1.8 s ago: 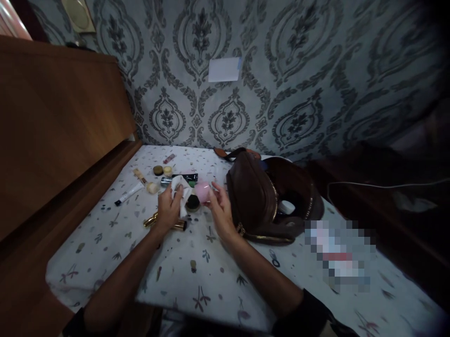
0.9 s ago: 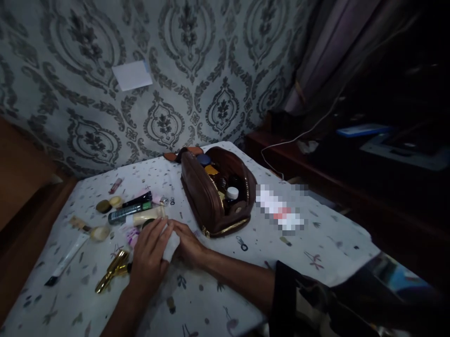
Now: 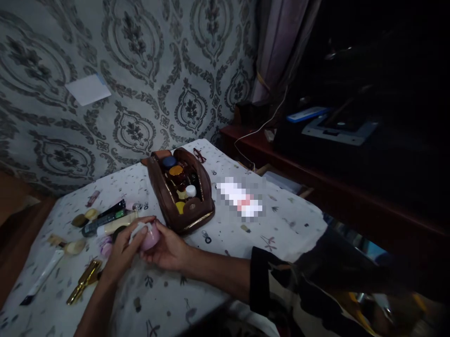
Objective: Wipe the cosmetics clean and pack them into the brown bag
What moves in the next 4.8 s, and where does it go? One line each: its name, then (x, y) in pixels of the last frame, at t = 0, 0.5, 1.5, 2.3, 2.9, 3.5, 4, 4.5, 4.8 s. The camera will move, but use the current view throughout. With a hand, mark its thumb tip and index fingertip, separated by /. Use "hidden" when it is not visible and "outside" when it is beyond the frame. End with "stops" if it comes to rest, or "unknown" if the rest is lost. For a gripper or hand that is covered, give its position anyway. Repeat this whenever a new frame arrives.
pink cosmetic jar: (150, 238) (143, 247) (136, 242) (135, 248) (135, 244) (138, 242) (136, 242) (142, 243) (136, 255)
white wipe: (139, 231) (132, 238) hidden (116, 247) (121, 246) (124, 244) (123, 247) (124, 234) (119, 234)
right hand: (154, 219)/(142, 230) (141, 230)/(140, 230) (133, 253)/(136, 225) (140, 235)/(143, 231) (136, 245)/(144, 238) (133, 253)/(148, 232) (141, 236)/(140, 239) (130, 263)/(143, 235) (128, 272)/(135, 246)

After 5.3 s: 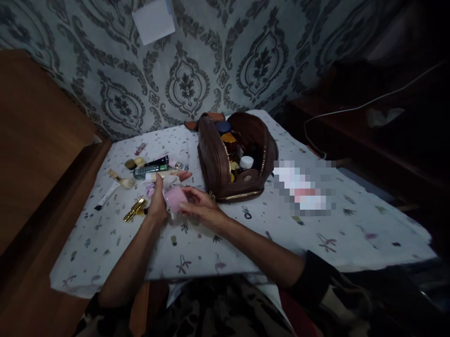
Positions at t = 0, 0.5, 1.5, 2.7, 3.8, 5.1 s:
pink cosmetic jar: (176, 198) (187, 186) (186, 184) stops
left hand: (160, 170)/(184, 174) (181, 185)/(184, 169) (184, 198)/(182, 169) (182, 191)/(182, 170) stops
right hand: (178, 204)/(177, 192) (191, 186)/(188, 187) (187, 192)/(188, 183) (187, 189)/(188, 178) (187, 190)/(188, 178) (182, 193)/(188, 179)

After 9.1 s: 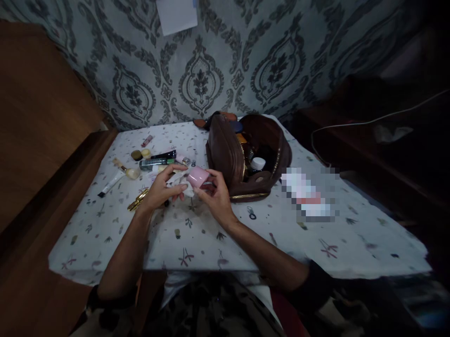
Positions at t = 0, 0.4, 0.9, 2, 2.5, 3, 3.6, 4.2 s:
pink cosmetic jar: (199, 177) (199, 179) (195, 183) (189, 188) (194, 184) (195, 187) (186, 191) (191, 186)
white wipe: (181, 183) (179, 181) (183, 184) (177, 179) (183, 183) (185, 185) (170, 179) (177, 180)
left hand: (189, 185)/(187, 170) (192, 184)/(189, 171) (195, 184)/(197, 171) (187, 174)/(194, 174) (197, 191)/(197, 168) (200, 191)/(199, 176) (179, 169)/(183, 179) (186, 172)/(189, 182)
right hand: (194, 188)/(205, 172) (193, 189)/(204, 173) (190, 194)/(197, 175) (186, 199)/(192, 178) (198, 182)/(194, 189) (202, 177)/(192, 197) (186, 198)/(191, 185) (188, 197)/(192, 176)

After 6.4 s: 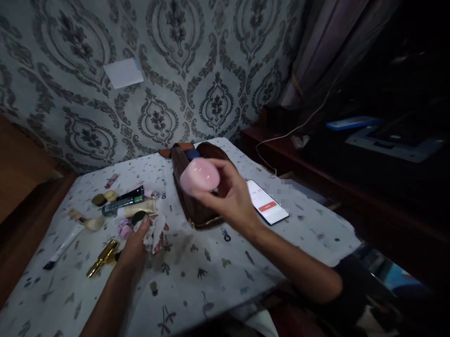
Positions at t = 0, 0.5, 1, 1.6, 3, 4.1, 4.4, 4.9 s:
pink cosmetic jar: (200, 178) (210, 163) (202, 172) hidden (204, 177) stops
white wipe: (156, 233) (166, 236) (169, 239) hidden (109, 217) (152, 227) (160, 227) (153, 231)
small jar with dark green lid: (139, 219) (139, 219) (139, 219) (139, 219) (139, 219) (160, 225) (161, 226) (164, 229)
left hand: (150, 213)/(164, 229) (167, 221)/(170, 224) (173, 227)/(171, 228) unknown
right hand: (189, 192)/(200, 163) (208, 174)/(206, 155) (205, 182)/(199, 175) (203, 176)/(200, 174) (156, 236)/(156, 236) (155, 235)/(151, 213) (158, 235)/(150, 225) (157, 237)/(153, 228)

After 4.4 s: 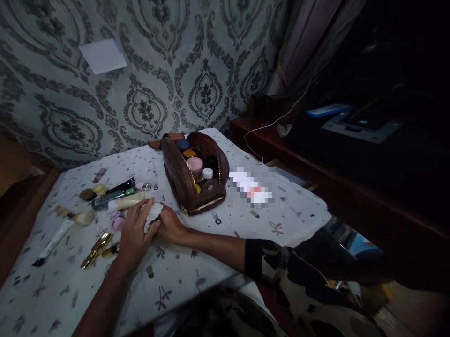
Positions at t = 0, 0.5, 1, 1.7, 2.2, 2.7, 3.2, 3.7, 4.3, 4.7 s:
white wipe: (153, 215) (146, 220) (139, 217) (142, 217) (146, 215) (141, 215) (134, 223) (136, 220) (129, 222) (134, 220)
small jar with dark green lid: (155, 216) (157, 219) (152, 220) (154, 214) (156, 213) (150, 218) (142, 218) (148, 220) (143, 219) (146, 221)
left hand: (155, 217)/(154, 199) (151, 213)/(154, 199) (143, 209)/(149, 206) (144, 210)/(145, 200) (151, 214)/(149, 197) (141, 212)/(147, 200) (131, 209)/(139, 201) (142, 212)/(146, 202) (131, 209)/(140, 209) (139, 211)/(146, 205)
right hand: (151, 224)/(143, 215) (151, 225)/(147, 217) (146, 230)/(142, 219) (145, 226)/(144, 211) (142, 227)/(150, 206) (144, 215)/(144, 205) (142, 218)/(141, 211) (143, 216)/(144, 204) (141, 220)/(143, 215) (143, 219)/(144, 212)

